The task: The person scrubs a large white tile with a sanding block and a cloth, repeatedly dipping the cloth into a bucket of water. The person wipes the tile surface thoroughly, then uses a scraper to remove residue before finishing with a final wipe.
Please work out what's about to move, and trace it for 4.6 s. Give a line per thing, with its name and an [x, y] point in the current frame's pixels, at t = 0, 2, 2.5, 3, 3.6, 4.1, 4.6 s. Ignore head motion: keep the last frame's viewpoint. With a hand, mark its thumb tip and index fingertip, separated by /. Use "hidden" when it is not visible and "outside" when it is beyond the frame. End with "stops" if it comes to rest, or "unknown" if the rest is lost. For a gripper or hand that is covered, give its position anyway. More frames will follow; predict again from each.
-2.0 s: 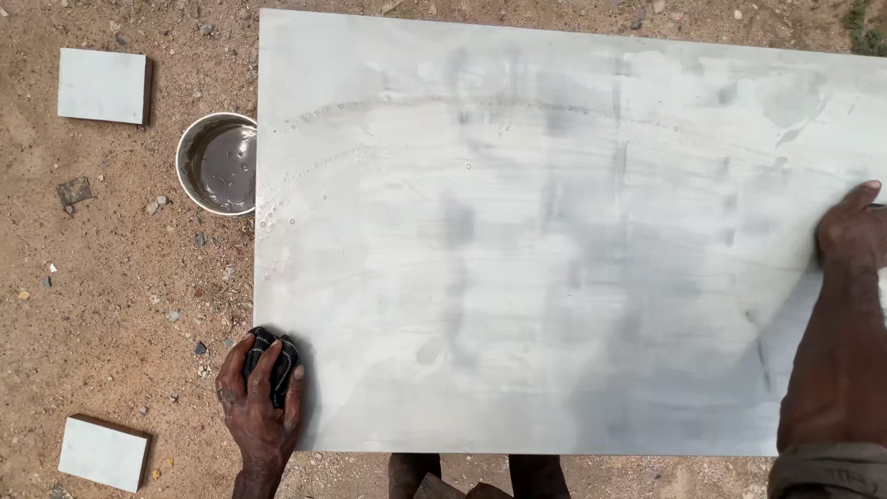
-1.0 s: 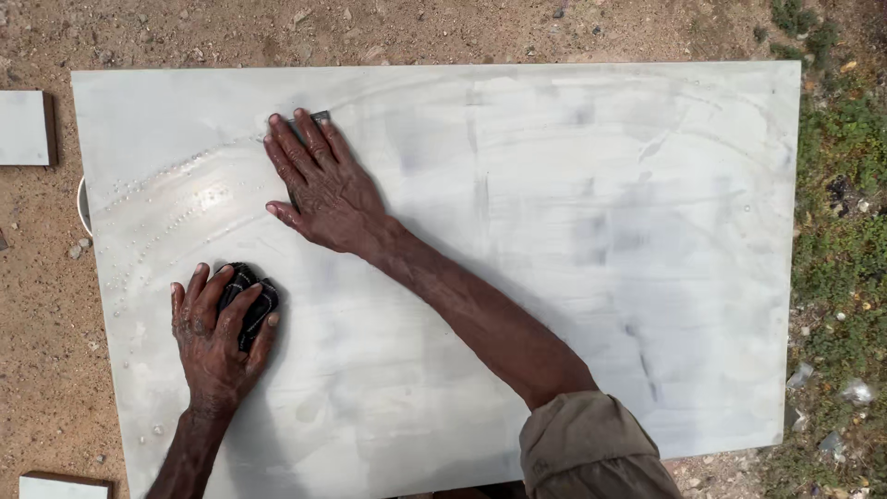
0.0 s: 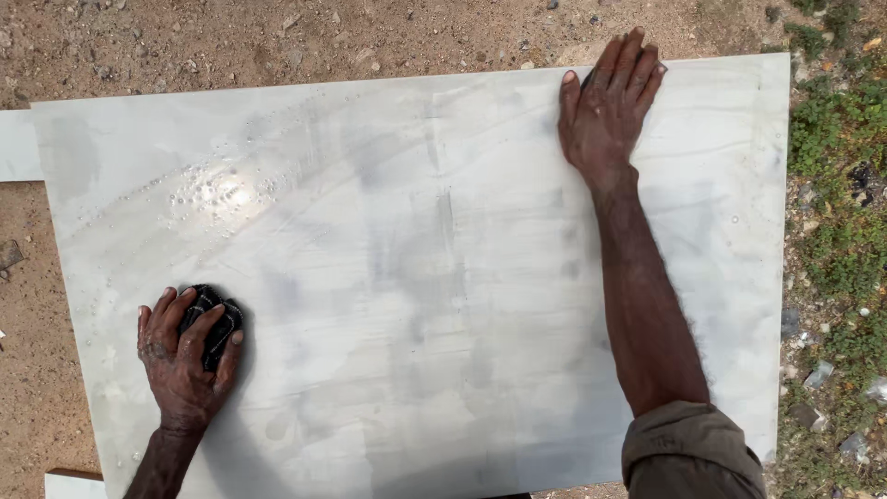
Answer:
black cloth with white stripes: [209, 324] [200, 390] [215, 371] [216, 370] [147, 455] [164, 435] [122, 460]
small grey sanding block: [624, 78] hidden [117, 207] [374, 206] [692, 206] [133, 256] hidden
left hand: [240, 335]/[220, 312] [235, 396]/[212, 373] [243, 382]/[220, 360] [243, 384]/[220, 362] [173, 444]/[152, 430] [178, 440]/[149, 427] [137, 452]/[113, 438]

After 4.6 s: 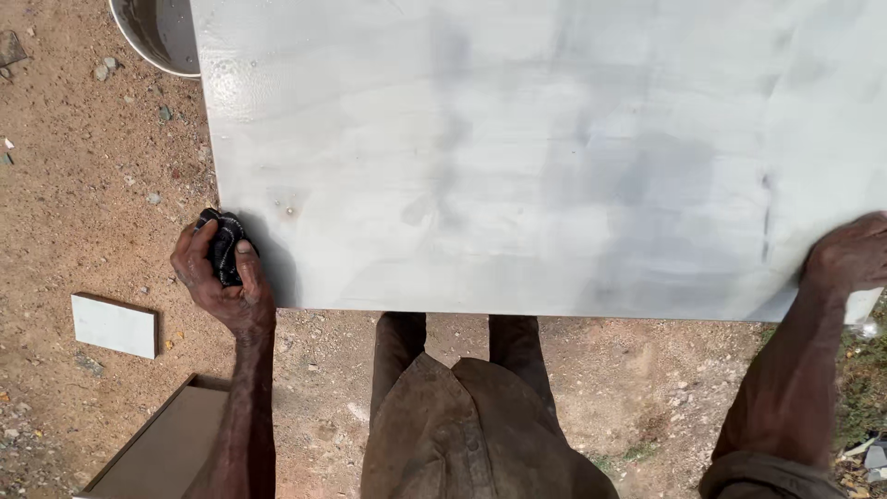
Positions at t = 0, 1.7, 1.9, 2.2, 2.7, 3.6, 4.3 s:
black cloth with white stripes: [226, 245] [215, 225] [234, 213] [176, 216] [195, 230] [169, 314] [205, 262]
small grey sanding block: hidden hidden [577, 227] [317, 231] [352, 224] [409, 211] [284, 219]
left hand: [242, 239]/[214, 223] [224, 218]/[203, 203] [240, 209]/[220, 188] [181, 214]/[161, 193] [207, 230]/[178, 206] [147, 305]/[139, 283] [209, 264]/[186, 244]

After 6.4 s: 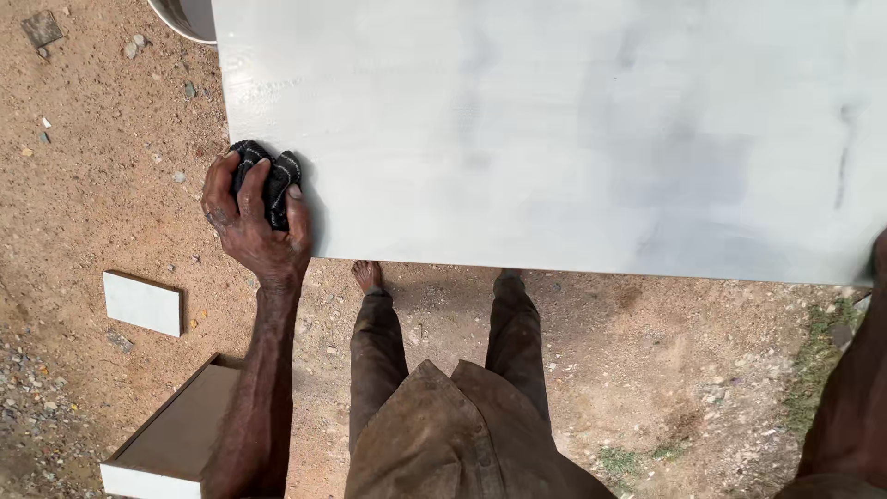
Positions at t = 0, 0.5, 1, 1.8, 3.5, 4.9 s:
black cloth with white stripes: [268, 182] [259, 176] [276, 185] [283, 188] [290, 204] [252, 216]
small grey sanding block: hidden [297, 36] hidden hidden outside hidden
left hand: [293, 184]/[265, 161] [282, 179]/[249, 159] [301, 187]/[276, 168] [305, 192]/[280, 173] [314, 211]/[284, 186] [275, 218]/[248, 192]

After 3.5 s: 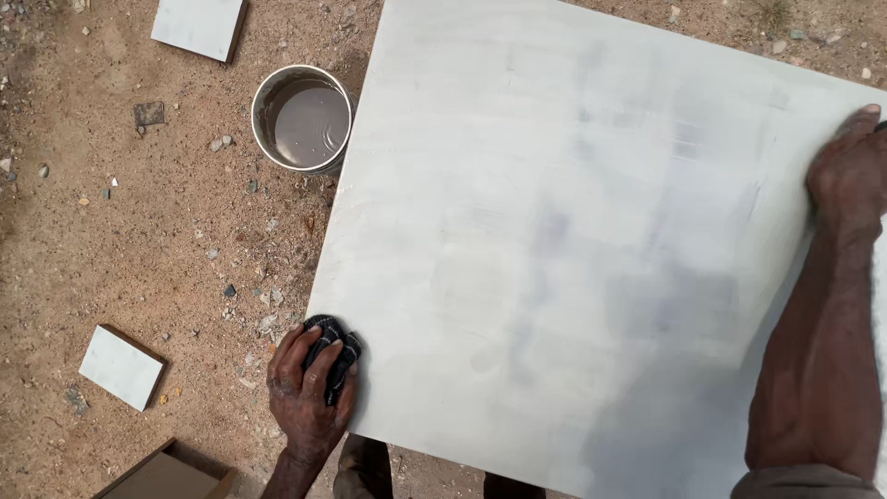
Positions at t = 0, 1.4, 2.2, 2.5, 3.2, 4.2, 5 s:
black cloth with white stripes: [331, 356] [290, 356] [299, 360] [318, 358] [307, 358] [321, 355] [308, 345]
small grey sanding block: [880, 129] hidden hidden [852, 103] hidden hidden hidden
left hand: [350, 364]/[332, 341] [309, 359]/[295, 334] [320, 363]/[300, 340] [337, 366]/[320, 345] [327, 361]/[309, 342] [344, 358]/[324, 339] [329, 346]/[311, 332]
right hand: [757, 76]/[825, 59] outside unknown

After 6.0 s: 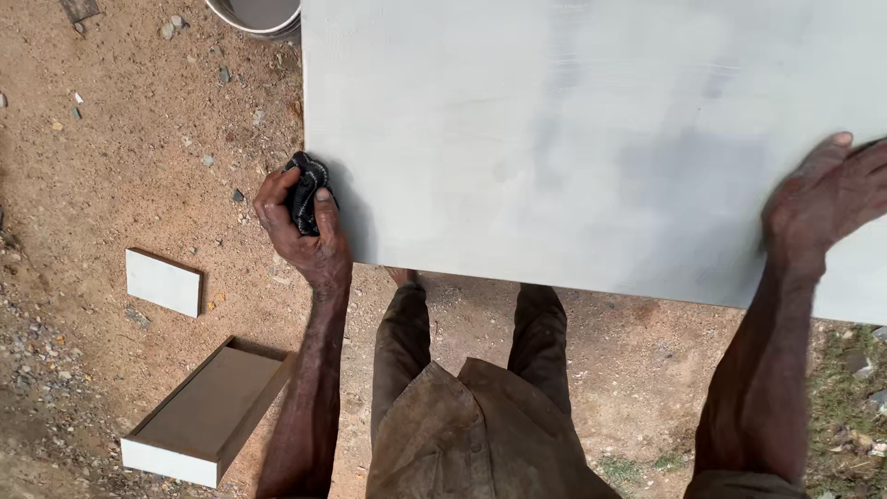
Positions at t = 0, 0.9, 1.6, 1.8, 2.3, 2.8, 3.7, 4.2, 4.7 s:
black cloth with white stripes: [308, 193] [304, 171] [260, 165] [250, 162] [250, 168] [294, 160] [263, 274] [253, 249] [260, 266]
small grey sanding block: hidden [781, 201] [750, 245] [740, 259] [837, 275] [653, 247] [356, 203] [433, 180] hidden
left hand: [317, 192]/[294, 177] [307, 173]/[288, 156] [268, 162]/[251, 153] [262, 158]/[247, 153] [257, 160]/[234, 147] [293, 166]/[274, 144] [252, 270]/[239, 257] [258, 241]/[236, 227] [263, 264]/[241, 250]

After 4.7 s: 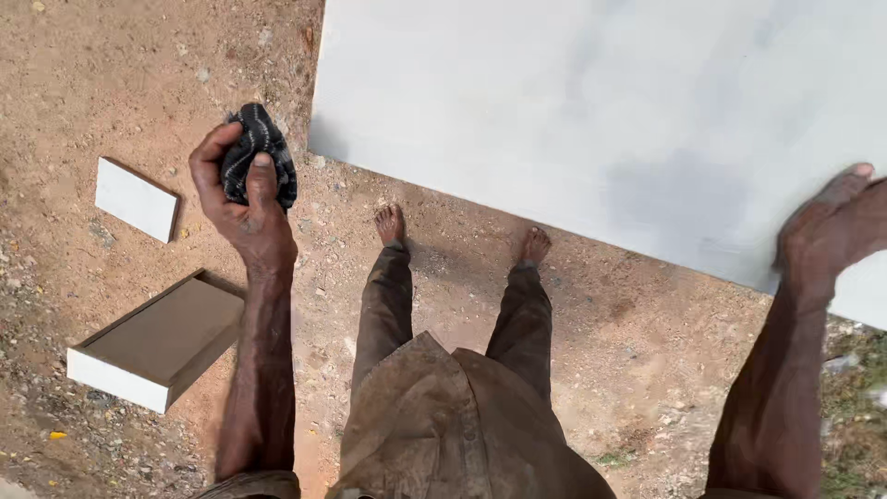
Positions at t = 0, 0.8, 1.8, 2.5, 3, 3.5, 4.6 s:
black cloth with white stripes: [258, 157] [343, 87] [354, 90] [330, 100] [340, 100] [340, 109] [343, 115]
left hand: [261, 154]/[239, 136] [349, 97]/[330, 66] [380, 92]/[345, 64] [352, 105]/[327, 82] [361, 104]/[335, 80] [361, 109]/[335, 87] [365, 119]/[337, 93]

